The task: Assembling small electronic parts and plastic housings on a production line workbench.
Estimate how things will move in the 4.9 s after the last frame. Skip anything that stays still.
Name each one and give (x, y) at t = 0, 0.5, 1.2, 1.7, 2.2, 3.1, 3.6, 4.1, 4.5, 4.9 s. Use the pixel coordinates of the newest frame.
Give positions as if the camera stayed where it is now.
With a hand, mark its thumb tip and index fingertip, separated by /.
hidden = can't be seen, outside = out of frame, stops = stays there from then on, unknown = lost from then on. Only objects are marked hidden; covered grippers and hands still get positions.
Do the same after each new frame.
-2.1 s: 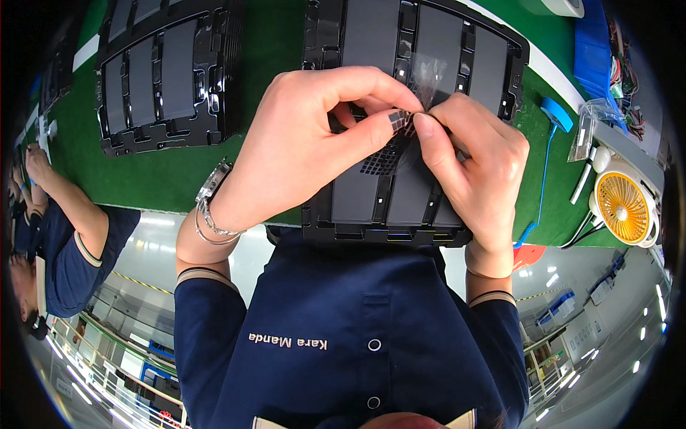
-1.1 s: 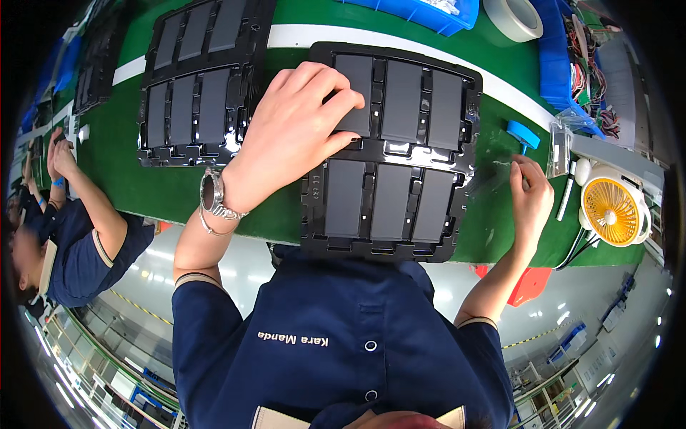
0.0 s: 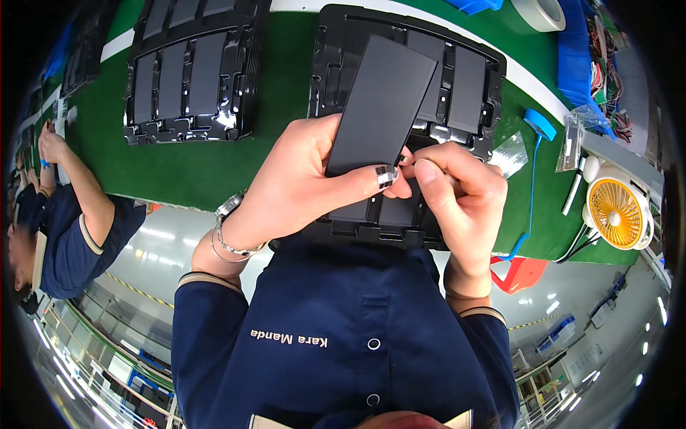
dark grey rectangular panel: (381, 107) (383, 107) (385, 110) (383, 111) (361, 69) (371, 61) stops
left hand: (384, 171)/(398, 157) (384, 172)/(395, 156) (378, 177)/(394, 159) (379, 173)/(391, 155) (351, 100)/(368, 87) (351, 105)/(380, 73) (362, 103)/(382, 78) (408, 177)/(425, 127) (412, 177)/(424, 126) (409, 171)/(429, 131)
right hand: (414, 164)/(411, 168) (412, 162)/(408, 168) (410, 163)/(406, 170) (401, 162)/(409, 167) (449, 140)/(450, 146) (436, 159)/(439, 161) (435, 168)/(437, 168) (412, 177)/(413, 170) (417, 172)/(413, 172) (421, 176)/(426, 178)

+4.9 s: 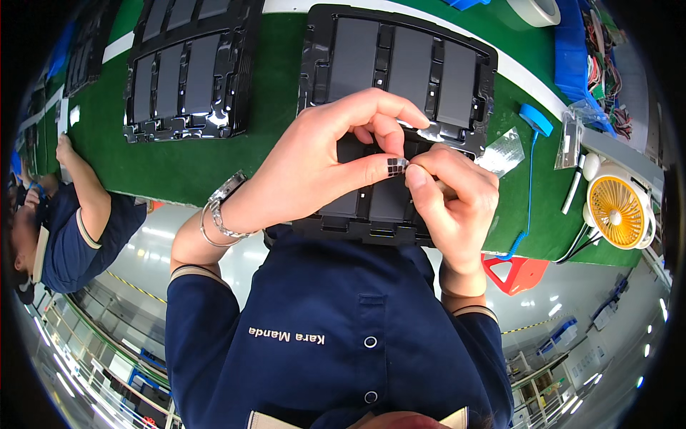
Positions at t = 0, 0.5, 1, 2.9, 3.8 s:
dark grey rectangular panel: (409, 68) (422, 61) (405, 61) (399, 101) (408, 99)
left hand: (395, 165)/(415, 124) (402, 104)/(423, 72) (399, 103)/(381, 22) (374, 170)/(392, 154) (397, 164)/(411, 120)
right hand: (408, 170)/(413, 172) (462, 161)/(462, 166) (455, 156)/(456, 162) (416, 153)/(412, 160) (435, 149)/(430, 146)

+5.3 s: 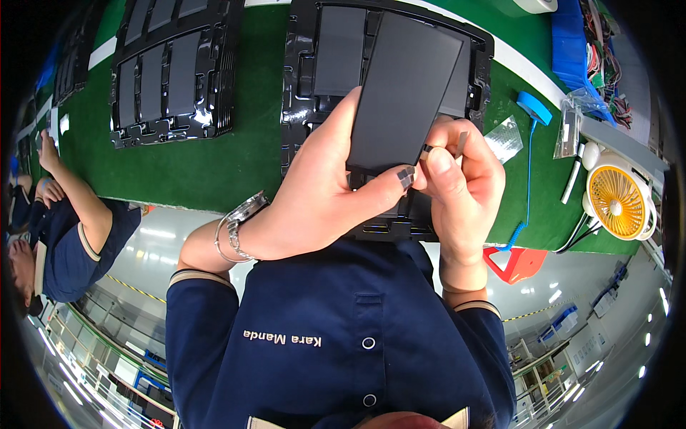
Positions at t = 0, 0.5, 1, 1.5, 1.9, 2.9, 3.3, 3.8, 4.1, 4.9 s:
dark grey rectangular panel: (404, 94) (396, 95) (418, 108) (423, 139) (416, 54) (396, 42) stops
dark grey rectangular panel: (459, 84) (459, 84) (459, 84) (459, 84) (459, 84) (459, 84) (459, 84) (459, 84) (469, 71) (432, 85)
small metal tweezers: (461, 144) (453, 139) (455, 94) (455, 60) (454, 38) hidden hidden hidden hidden hidden
left hand: (401, 172)/(402, 102) (392, 172)/(395, 114) (421, 181)/(414, 107) (417, 197)/(403, 155) (341, 138)/(346, 76) (389, 157)/(385, 143) (391, 161)/(390, 149) (415, 119)/(434, 93) (441, 107)/(467, 73) (427, 149)/(438, 129)
right hand: (434, 151)/(424, 144) (422, 150)/(420, 149) (452, 137)/(448, 148) (453, 126)/(461, 79) (430, 46)/(431, 17) (396, 159)/(399, 155) (398, 163)/(402, 163) (468, 156)/(478, 161) (507, 163)/(499, 173) (459, 151)/(460, 164)

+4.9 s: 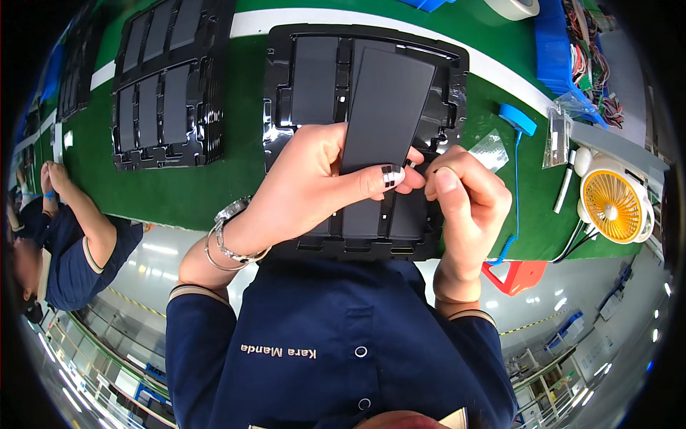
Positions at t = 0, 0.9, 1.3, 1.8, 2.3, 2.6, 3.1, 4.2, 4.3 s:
dark grey rectangular panel: (386, 114) (375, 125) (376, 125) (378, 125) (386, 144) (454, 83) (430, 84) (423, 91) (423, 91)
small metal tweezers: hidden hidden hidden hidden hidden (492, 68) (459, 62) hidden hidden
left hand: (395, 174)/(408, 152) (367, 183)/(378, 163) (370, 189)/(372, 158) (371, 191)/(373, 155) (375, 200)/(390, 182) (343, 174)/(356, 127) (342, 173)/(345, 158) (354, 194)/(351, 182) (353, 197)/(352, 187)
right hand: (430, 172)/(432, 185) (397, 171)/(394, 175) (397, 170)/(394, 173) (396, 171)/(394, 175) (420, 142)/(438, 94) (466, 68)/(470, 41) (432, 69)/(438, 40) (366, 196)/(375, 197) (368, 197)/(378, 200)

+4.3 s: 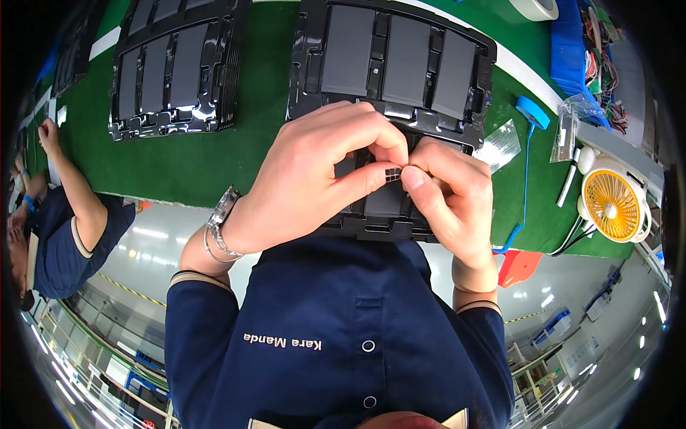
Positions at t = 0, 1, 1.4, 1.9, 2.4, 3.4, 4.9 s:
dark grey rectangular panel: hidden (337, 165) (333, 156) (353, 119) (366, 118) (351, 121) (333, 170)
small metal tweezers: hidden hidden hidden hidden hidden (425, 162) (377, 214)
left hand: (385, 171)/(387, 159) (325, 202)/(298, 104) (341, 214)/(362, 188) (364, 177)/(378, 158) (361, 180)/(375, 164) (350, 177)/(367, 168) (338, 212)/(349, 148)
right hand: (401, 172)/(409, 176) (411, 184)/(415, 197) (398, 186)/(401, 195) (392, 171)/(392, 180) (391, 166)/(389, 177) (387, 161)/(407, 155) (364, 217)/(372, 215)

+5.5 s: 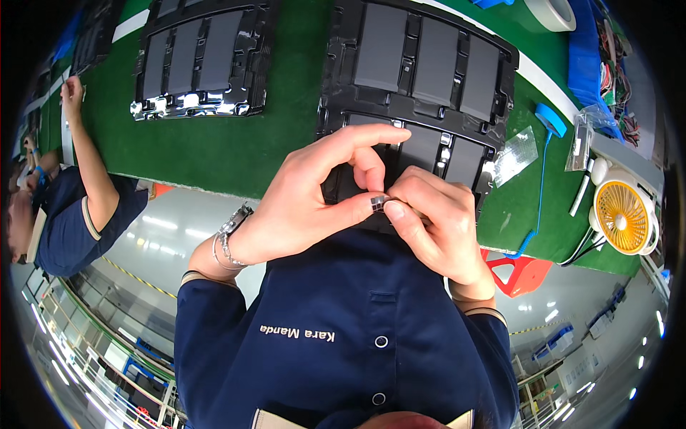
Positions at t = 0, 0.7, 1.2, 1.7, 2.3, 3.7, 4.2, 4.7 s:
dark grey rectangular panel: (418, 152) (418, 152) (418, 152) (426, 143) (429, 146) (367, 120) (379, 128) (380, 124)
left hand: (376, 204)/(400, 134) (382, 210)/(414, 143) (390, 196)/(422, 150) (408, 210)/(422, 180) (431, 192)/(423, 112) (373, 172)/(385, 159) (379, 178)/(388, 163) (378, 175)/(390, 162)
right hand: (385, 201)/(397, 206) (393, 205)/(411, 211) (412, 210)/(430, 214) (457, 197)/(461, 197) (461, 197)/(464, 199) (406, 166)/(403, 169) (402, 166)/(398, 175) (403, 164)/(400, 174)

